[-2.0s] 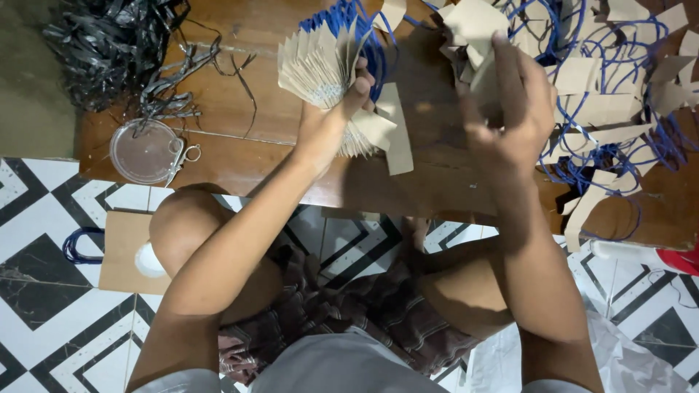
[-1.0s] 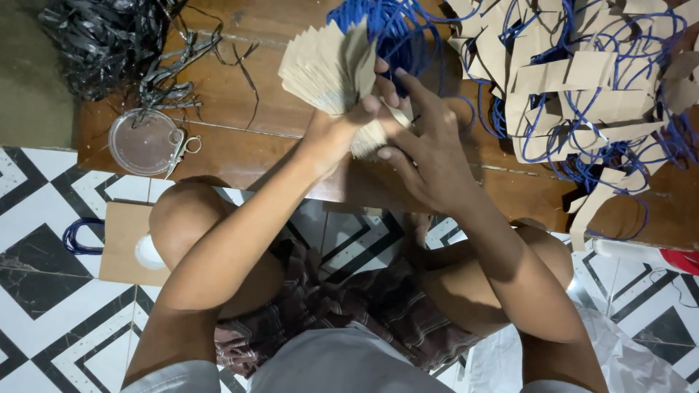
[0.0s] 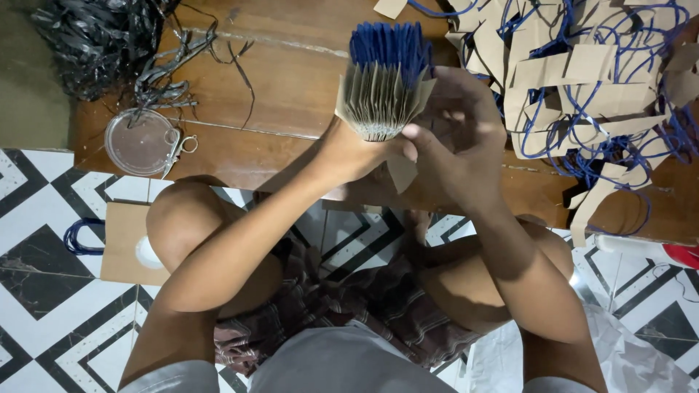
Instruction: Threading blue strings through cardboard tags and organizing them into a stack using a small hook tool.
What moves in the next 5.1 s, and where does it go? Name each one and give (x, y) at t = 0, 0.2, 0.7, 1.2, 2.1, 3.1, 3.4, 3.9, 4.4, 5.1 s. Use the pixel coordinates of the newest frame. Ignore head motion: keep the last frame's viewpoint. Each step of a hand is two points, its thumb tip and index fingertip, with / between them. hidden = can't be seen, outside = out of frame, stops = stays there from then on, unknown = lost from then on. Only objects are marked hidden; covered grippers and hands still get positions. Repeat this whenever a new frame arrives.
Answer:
stack of cardboard tags with blue strings: (384, 92) (386, 91) (389, 94) (391, 93) (416, 136) (334, 68) (331, 68) (338, 74) (349, 80) (406, 123)
single cardboard tag with blue string: (397, 125) (397, 125) (397, 125) (397, 125) (397, 125) (397, 125) (395, 122) (411, 106) (392, 75) hidden
left hand: (411, 154)/(404, 122) (411, 144)/(407, 121) (416, 146)/(412, 110) (417, 156)/(418, 110) (412, 210)/(434, 139) (349, 71)/(358, 51) (359, 89)/(355, 42) (381, 112)/(376, 49) (414, 127)/(412, 74) (389, 135)/(412, 128)
right hand: (406, 134)/(438, 74) (410, 131)/(448, 72) (411, 136)/(454, 76) (422, 125)/(468, 79) (400, 156)/(410, 96) (381, 149)/(399, 114) (385, 146)/(392, 106) (394, 149)/(399, 96) (408, 147)/(410, 97) (388, 169)/(431, 74)

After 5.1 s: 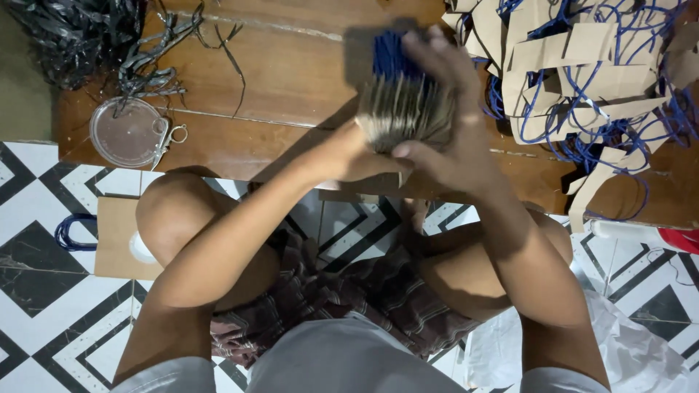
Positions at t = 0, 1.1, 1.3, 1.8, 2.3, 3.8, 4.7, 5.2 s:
stack of cardboard tags with blue strings: (404, 104) (413, 117) (414, 117) (422, 126) (435, 135) (330, 51) stops
small bunch of cardboard tags with blue strings: hidden hidden hidden hidden hidden (466, 25) (471, 52) (468, 51)
left hand: (386, 117)/(409, 111) (410, 180)/(428, 126) (412, 188)/(422, 116) (445, 191)/(423, 164) (418, 199)/(413, 178) (358, 57)/(350, 38) (361, 60)/(352, 38) (364, 63)/(357, 40)
right hand: (386, 151)/(431, 49) (381, 150)/(379, 123) (379, 166)/(384, 124) (389, 147)/(403, 135) (423, 137)/(432, 173) (630, 3)/outside (558, 44)/outside (444, 65)/(481, 10)

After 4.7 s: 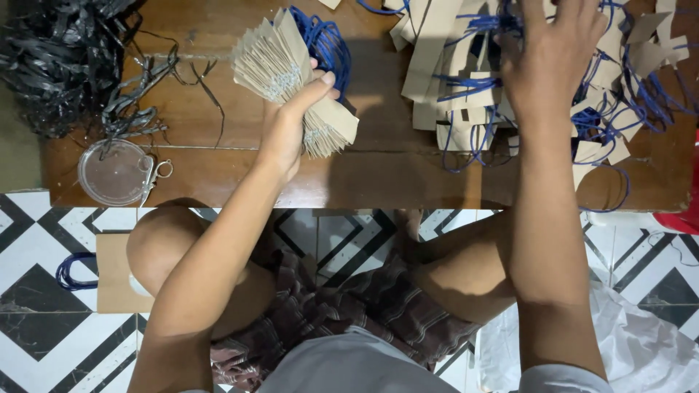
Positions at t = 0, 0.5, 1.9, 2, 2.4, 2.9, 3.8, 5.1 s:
stack of cardboard tags with blue strings: (297, 79) (297, 79) (315, 76) (315, 78) (318, 78) (311, 78) (302, 79) (290, 80)
small bunch of cardboard tags with blue strings: (435, 63) (433, 61) (376, 84) (376, 86) (375, 88) (374, 91) (357, 89) (341, 82)
left hand: (324, 84)/(316, 63) (327, 86)/(320, 64) (362, 117)/(350, 79) (365, 118)/(352, 77) (366, 122)/(355, 87) (361, 125)/(345, 78) (357, 128)/(347, 86) (354, 117)/(337, 58)
right hand: (517, 47)/outside (413, 77)/(440, 23) (364, 134)/(389, 16) (373, 139)/(389, 20) (370, 137)/(378, 44) (371, 134)/(369, 45) (359, 136)/(372, 50) (349, 133)/(342, 86)

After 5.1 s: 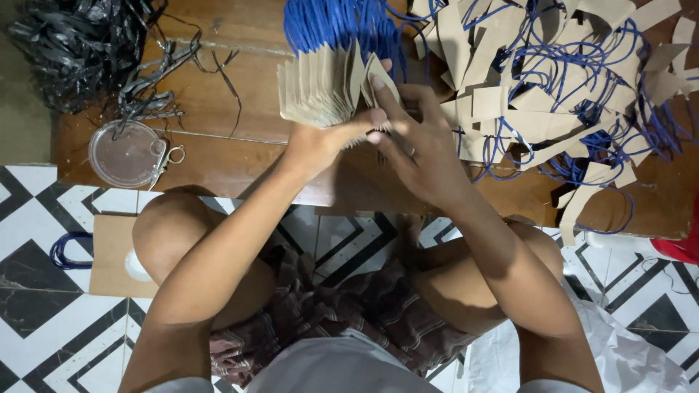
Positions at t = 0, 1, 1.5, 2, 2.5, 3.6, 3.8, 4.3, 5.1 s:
stack of cardboard tags with blue strings: (322, 79) (346, 90) (287, 59) (289, 65) (318, 76) (401, 135) (404, 136) (398, 169) (384, 124)
small bunch of cardboard tags with blue strings: (372, 85) (391, 108) (338, 60) (379, 51) (354, 60) hidden hidden hidden hidden
left hand: (381, 121)/(371, 61) (389, 142)/(380, 88) (323, 70)/(306, 27) (329, 75)/(305, 18) (371, 126)/(359, 50) (407, 207)/(412, 153) (397, 202)/(410, 140) (409, 219)/(397, 196) (405, 172)/(425, 128)
right hand: (373, 136)/(373, 89) (393, 120)/(410, 95) (375, 133)/(373, 91) (406, 126)/(411, 76) (386, 139)/(374, 104) (385, 154)/(370, 126) (385, 164)/(376, 128) (382, 166)/(419, 179) (461, 112)/(438, 92)

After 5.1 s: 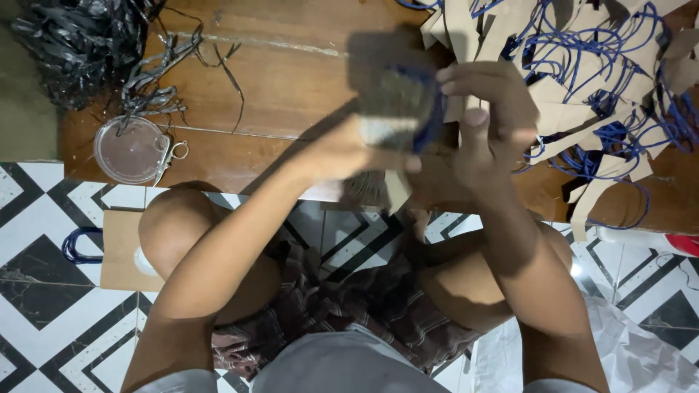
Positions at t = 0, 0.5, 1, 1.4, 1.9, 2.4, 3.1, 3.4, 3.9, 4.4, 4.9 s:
stack of cardboard tags with blue strings: (393, 120) (340, 84) (367, 85) (385, 115) (409, 139) (411, 157) (410, 141) (408, 145) stops
left hand: (414, 169)/(435, 125) (347, 76)/(368, 64) (403, 145)/(398, 97) (410, 189)/(415, 127) (412, 201)/(416, 140) (413, 207)/(408, 183) (408, 212)/(426, 159) (408, 211)/(418, 179) (416, 213)/(425, 174) (415, 203)/(430, 147) (411, 214)/(415, 171)
right hand: (473, 109)/(449, 88) (413, 168)/(393, 113) (419, 126)/(429, 81) (401, 149)/(394, 99) (372, 187)/(377, 165) (389, 185)/(393, 177) (375, 199)/(381, 127) (377, 180)/(377, 146) (386, 173)/(386, 126) (394, 158)/(402, 122) (372, 172)/(379, 132)

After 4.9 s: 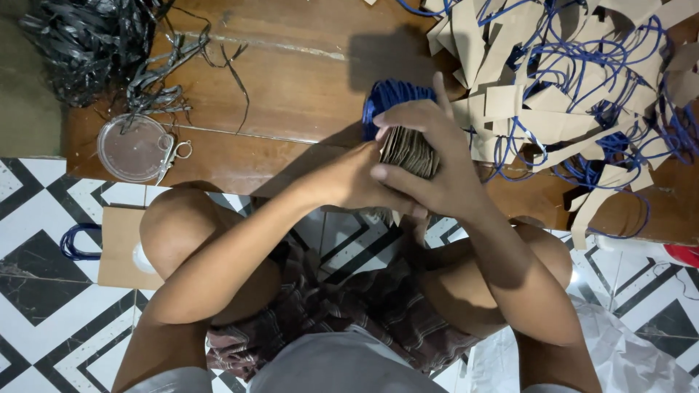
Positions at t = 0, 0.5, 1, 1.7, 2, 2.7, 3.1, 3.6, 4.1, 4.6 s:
stack of cardboard tags with blue strings: (406, 147) (404, 166) (320, 81) (317, 84) (321, 87) (319, 79) (337, 88) (339, 90) (324, 83) (316, 81)
left hand: (412, 214)/(417, 171) (413, 219)/(419, 179) (327, 72)/(333, 47) (359, 89)/(335, 53) (365, 97)/(357, 82) (346, 85)/(348, 59) (330, 76)/(351, 58) (351, 99)/(354, 60) (339, 86)/(345, 52) (330, 88)/(336, 62)
right hand: (374, 171)/(381, 131) (403, 135)/(432, 158) (350, 173)/(371, 110) (341, 156)/(391, 95) (350, 153)/(390, 113) (365, 152)/(388, 138) (509, 141)/(468, 57) (506, 143)/(439, 75) (394, 129)/(396, 121) (507, 103)/(517, 77)

